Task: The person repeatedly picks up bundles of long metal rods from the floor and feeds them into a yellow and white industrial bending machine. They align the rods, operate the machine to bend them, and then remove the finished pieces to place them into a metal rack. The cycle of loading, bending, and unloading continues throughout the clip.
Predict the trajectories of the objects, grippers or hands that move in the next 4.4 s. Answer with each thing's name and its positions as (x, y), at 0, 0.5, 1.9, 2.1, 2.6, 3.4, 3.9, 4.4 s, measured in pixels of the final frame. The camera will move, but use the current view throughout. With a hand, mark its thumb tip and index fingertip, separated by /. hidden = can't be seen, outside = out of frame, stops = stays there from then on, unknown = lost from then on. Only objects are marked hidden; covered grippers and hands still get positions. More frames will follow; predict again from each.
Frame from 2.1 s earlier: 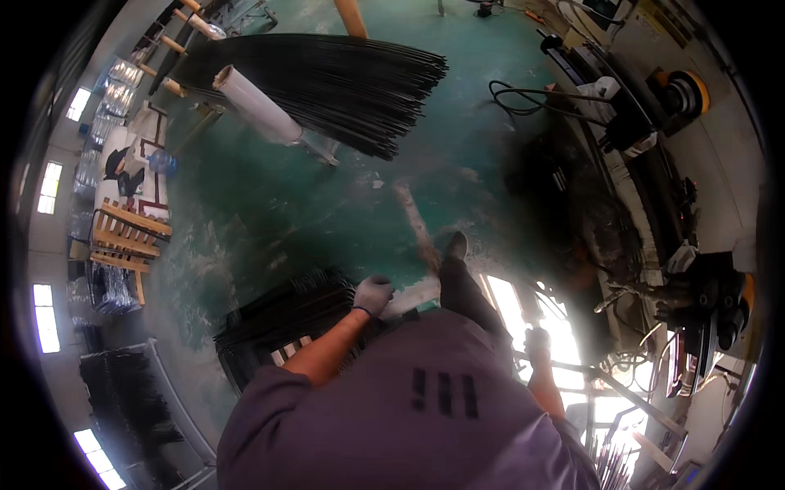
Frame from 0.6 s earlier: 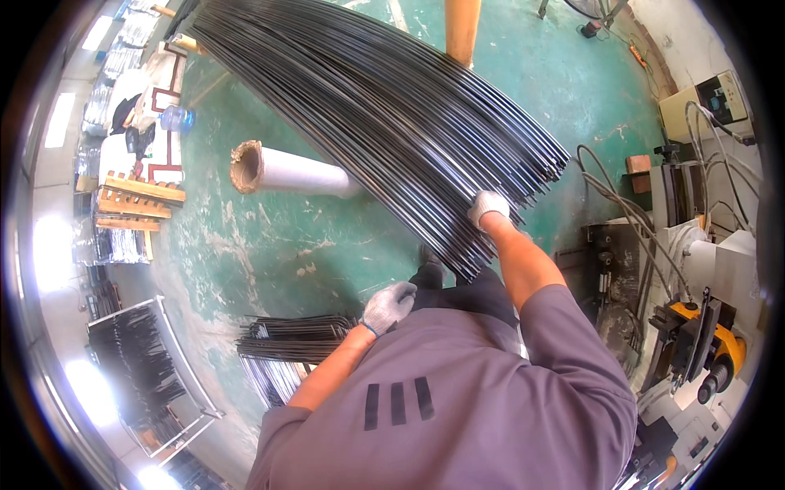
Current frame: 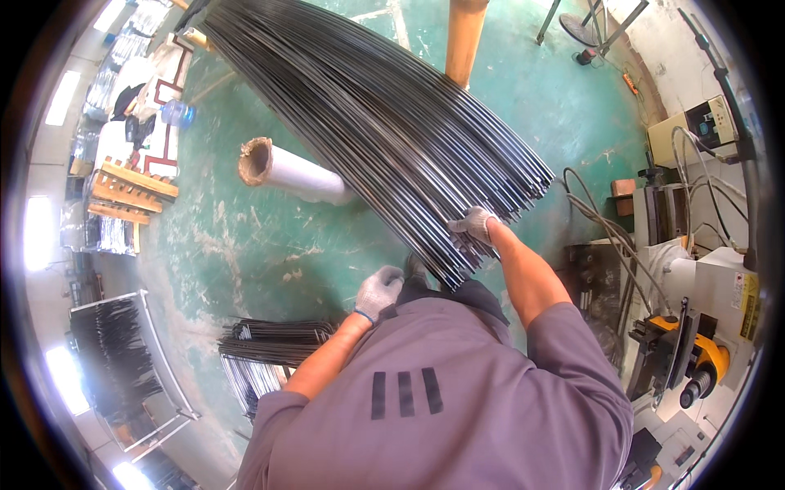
bundle of long dark metal rods: hidden (374, 132) (499, 282) (555, 289) (602, 327) (623, 356) (621, 358) (610, 305)
left hand: (399, 279)/(398, 272) (405, 264)/(404, 259) (623, 254)/(630, 250) (662, 296)/(664, 294) (686, 231)/(691, 231) (678, 183)/(677, 194) (682, 227)/(679, 235) (681, 208)/(680, 214)
right hand: (450, 225)/(452, 227) (456, 223)/(471, 224) (547, 432)/(548, 434) (575, 418)/(578, 415) (603, 450)/(607, 445) (633, 450)/(630, 446) (641, 427)/(638, 424) (628, 450)/(629, 443)

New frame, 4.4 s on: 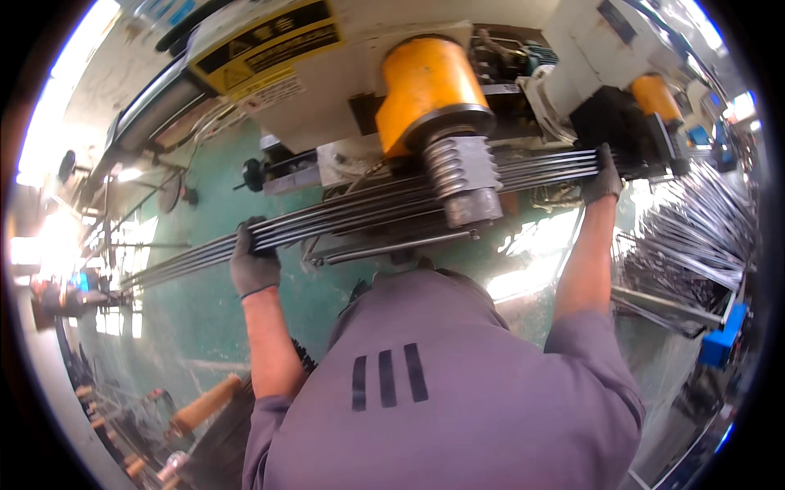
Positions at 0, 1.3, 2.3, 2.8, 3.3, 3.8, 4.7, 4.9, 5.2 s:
bundle of long dark metal rods: (411, 196) (420, 190) (314, 228) (371, 209) (492, 188) stops
left hand: (241, 230)/(249, 221) (164, 283)/(166, 268) (138, 287)/(144, 282) (135, 293)/(135, 285) (305, 287)/(306, 280) (346, 261)/(349, 257) (419, 242)/(416, 237) (391, 249)/(390, 246) (354, 266)/(355, 260)
right hand: (603, 145)/(592, 142) (541, 239)/(544, 227) (495, 269)/(497, 266) (485, 264)/(484, 269) (499, 299)/(504, 292) (525, 290)/(526, 286) (547, 245)/(545, 253) (544, 250)/(541, 259) (576, 198)/(564, 200)

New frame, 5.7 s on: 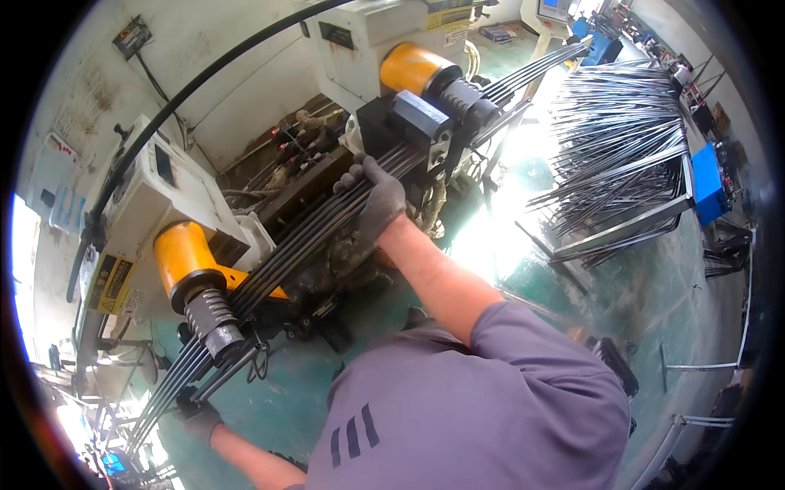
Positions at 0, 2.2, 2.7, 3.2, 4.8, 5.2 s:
bundle of long dark metal rods: (321, 223) (301, 211) (300, 209) (310, 229) (382, 255) (569, 271)
right hand: (368, 158)/(359, 159) (347, 159)/(337, 164) (348, 160)/(336, 161) (349, 173)/(342, 177) (420, 210)/(416, 213) (610, 235)/(601, 240)

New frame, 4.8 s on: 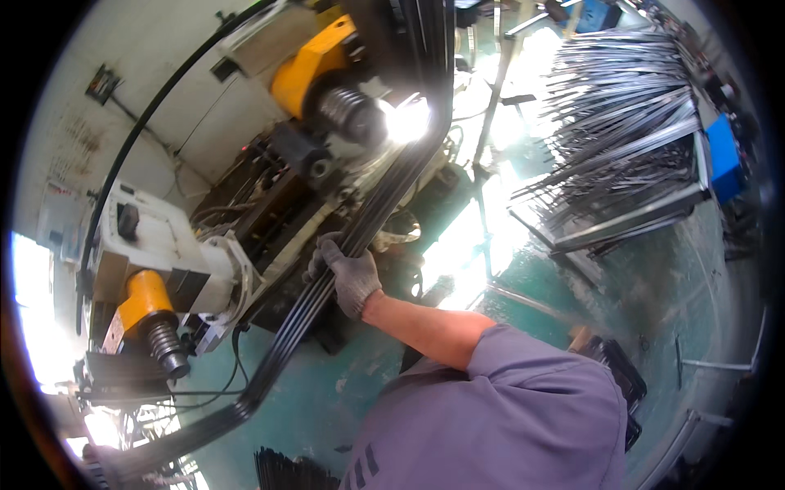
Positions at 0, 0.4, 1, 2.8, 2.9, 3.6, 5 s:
bundle of long dark metal rods: (331, 272) (581, 292) (686, 226) hidden hidden hidden hidden
left hand: (83, 428)/(78, 416) (250, 411)/(251, 399) (550, 318)/(546, 315) (447, 457)/(443, 455) (442, 463)/(438, 460) outside outside
right hand: (331, 241)/(327, 244) (598, 242)/(588, 248) (691, 190)/(693, 193) (412, 349)/(416, 341) (399, 362)/(399, 352) (352, 484)/(328, 475) outside/(337, 487)

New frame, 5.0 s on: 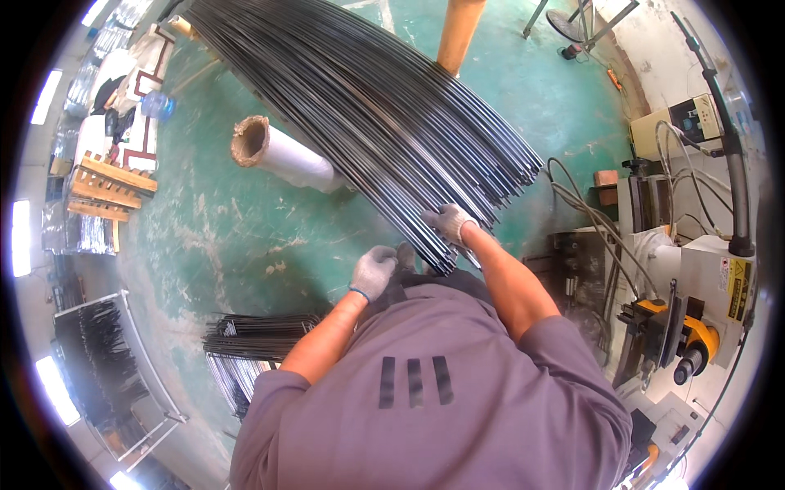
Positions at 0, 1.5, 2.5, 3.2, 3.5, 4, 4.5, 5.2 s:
bundle of long dark metal rods: (350, 141) (570, 336) (652, 340) (647, 363) (645, 363) (648, 329) (644, 311) (654, 277)
left hand: (392, 259)/(393, 254) (609, 210)/(616, 209) (673, 185)/(672, 192) (665, 196)/(665, 203) (665, 219)/(662, 226) (660, 212)/(663, 214) (667, 225)/(666, 233) (608, 62)/(610, 70)
right hand: (423, 216)/(434, 221) (564, 417)/(565, 416) (625, 422)/(624, 414) (625, 432)/(622, 428) (641, 393)/(638, 390) (622, 425)/(622, 421) (613, 398)/(625, 403) (612, 419)/(608, 422)

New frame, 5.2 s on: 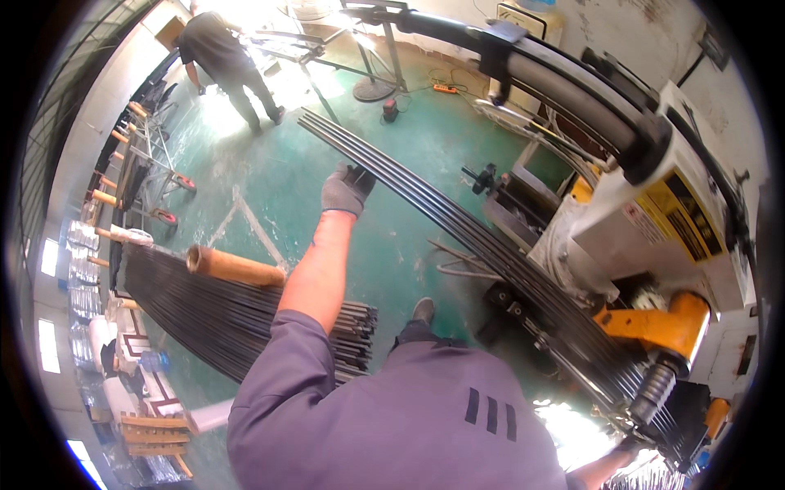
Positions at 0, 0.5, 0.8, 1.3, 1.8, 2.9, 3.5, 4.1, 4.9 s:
bundle of long dark metal rods: (558, 306) (547, 312) (545, 305) (563, 339) (589, 370) (589, 370) (589, 370) (589, 370) (647, 368)
left hand: (341, 161)/(355, 159) (302, 117)/(307, 116) (310, 122)/(321, 121) (300, 131)/(308, 124) (383, 264)/(392, 260) (503, 346)/(504, 347) (514, 338)/(514, 338) (445, 244)/(457, 244) (562, 169)/(546, 139)
right hand: (649, 415)/(651, 415) (541, 403)/(547, 403) (537, 421)/(543, 420) (531, 418)/(538, 412) (521, 414)/(515, 418) (560, 427)/(555, 431) (546, 441)/(539, 443) (664, 429)/(662, 413) (683, 405)/(682, 401)

